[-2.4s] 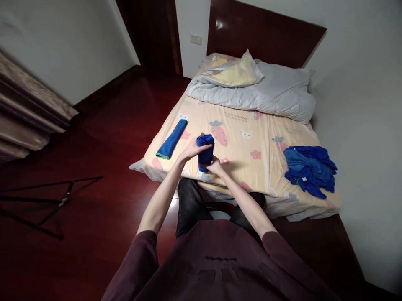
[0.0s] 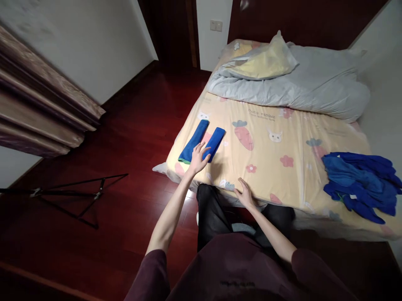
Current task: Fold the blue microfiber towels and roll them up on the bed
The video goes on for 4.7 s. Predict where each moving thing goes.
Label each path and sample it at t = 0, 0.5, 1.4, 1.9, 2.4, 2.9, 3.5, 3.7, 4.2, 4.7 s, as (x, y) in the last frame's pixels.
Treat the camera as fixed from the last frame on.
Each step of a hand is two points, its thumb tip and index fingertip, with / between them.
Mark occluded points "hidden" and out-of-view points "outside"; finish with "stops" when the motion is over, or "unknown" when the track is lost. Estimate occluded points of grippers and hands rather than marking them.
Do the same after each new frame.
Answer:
lighter blue microfiber towel: (352, 176) (352, 176) (352, 176) (352, 176) (363, 180) (273, 193) (273, 196) (274, 198) (276, 199) (257, 209)
left hand: (210, 154)/(211, 148) (228, 148)/(231, 141) (220, 163)/(220, 158) (231, 226)/(230, 223) unknown
right hand: (236, 186)/(237, 176) (259, 180)/(260, 172) (261, 181)/(262, 173) (331, 185)/(332, 182) (325, 176)/(321, 175) (240, 217)/(234, 216) (253, 212)/(249, 208) (250, 215)/(247, 209) (254, 218)/(252, 220) (290, 221)/(287, 220)

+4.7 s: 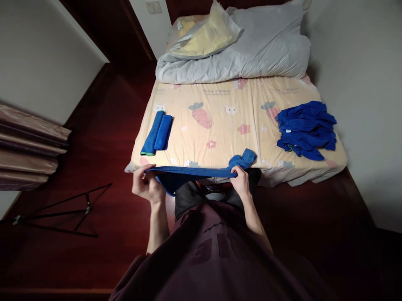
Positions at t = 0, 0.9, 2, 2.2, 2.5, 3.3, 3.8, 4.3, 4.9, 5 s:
lighter blue microfiber towel: (201, 172) (137, 194) (224, 174) (226, 159) (223, 119) (218, 144) (217, 149) (219, 145) stops
right hand: (234, 175)/(230, 175) (241, 196)/(240, 198) (299, 150)/(300, 151) (291, 129)/(293, 132) (303, 120)/(301, 116) (267, 161)/(264, 160) (271, 166)/(268, 165) (229, 144)/(230, 137) unknown

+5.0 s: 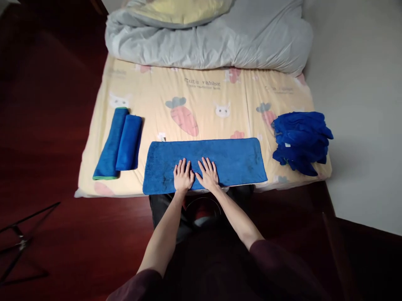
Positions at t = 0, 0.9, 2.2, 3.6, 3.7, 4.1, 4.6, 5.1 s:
left hand: (192, 172)/(191, 161) (193, 172)/(191, 161) (166, 166)/(162, 155) (166, 154)/(160, 145) (160, 152)/(153, 143) (171, 169)/(169, 160) stops
right hand: (196, 174)/(198, 161) (246, 164)/(249, 155) (250, 163)/(252, 154) (250, 163)/(252, 154) (250, 163)/(252, 154) (250, 163)/(252, 154) (251, 164)/(252, 154) (191, 161)/(193, 151)

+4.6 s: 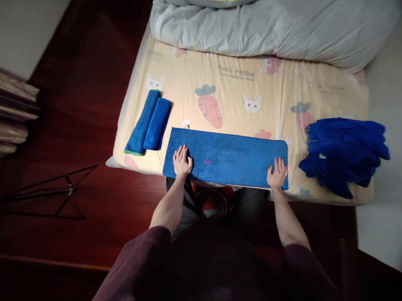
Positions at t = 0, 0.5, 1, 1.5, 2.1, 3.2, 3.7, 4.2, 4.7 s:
left hand: (190, 158)/(189, 147) (190, 158)/(189, 147) (190, 158)/(188, 147) (190, 158)/(189, 147) (190, 158)/(189, 147) (183, 191)/(182, 183) stops
right hand: (272, 168)/(276, 159) (210, 153)/(214, 143) (240, 151)/(244, 142) (268, 150)/(276, 143) (273, 147)/(283, 143) (240, 201)/(238, 196) (226, 186)/(227, 185) (225, 183)/(225, 184) (225, 180)/(226, 179)

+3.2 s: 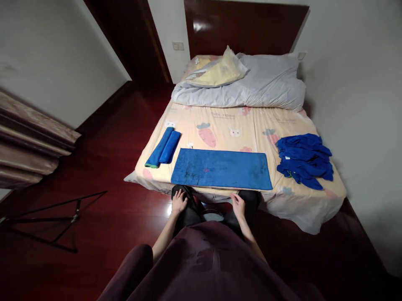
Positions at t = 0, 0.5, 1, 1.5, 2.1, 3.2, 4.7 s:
left hand: (186, 198)/(185, 192) (186, 197)/(185, 191) (186, 197)/(185, 191) (186, 197)/(186, 191) (200, 182)/(201, 182) (223, 150)/(223, 150) (222, 134)/(223, 134)
right hand: (233, 195)/(231, 194) (220, 186)/(222, 187) (220, 184)/(220, 185) (220, 180)/(221, 182) (219, 183)/(218, 185) unknown

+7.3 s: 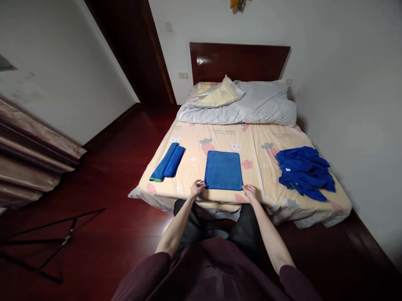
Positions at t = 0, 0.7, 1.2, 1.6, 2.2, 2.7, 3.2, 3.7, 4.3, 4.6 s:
lighter blue microfiber towel: (224, 171) (224, 173) (223, 176) (221, 182) (221, 183) (221, 183) (221, 183) (221, 182) (220, 174) (221, 171)
left hand: (207, 186)/(204, 182) (204, 190)/(202, 187) (203, 195)/(201, 193) (202, 196)/(200, 195) (206, 171)/(205, 171) (207, 162)/(207, 162) (207, 161)/(209, 160) (206, 160)/(207, 158) (213, 160)/(211, 156) (218, 180)/(219, 173)
right hand: (241, 186)/(245, 188) (245, 191)/(248, 192) (242, 197)/(247, 195) (238, 198)/(241, 196) (237, 171)/(240, 172) (236, 163)/(238, 165) (236, 163)/(236, 163) (235, 160)/(237, 161) (228, 160)/(230, 156) (221, 180)/(220, 173)

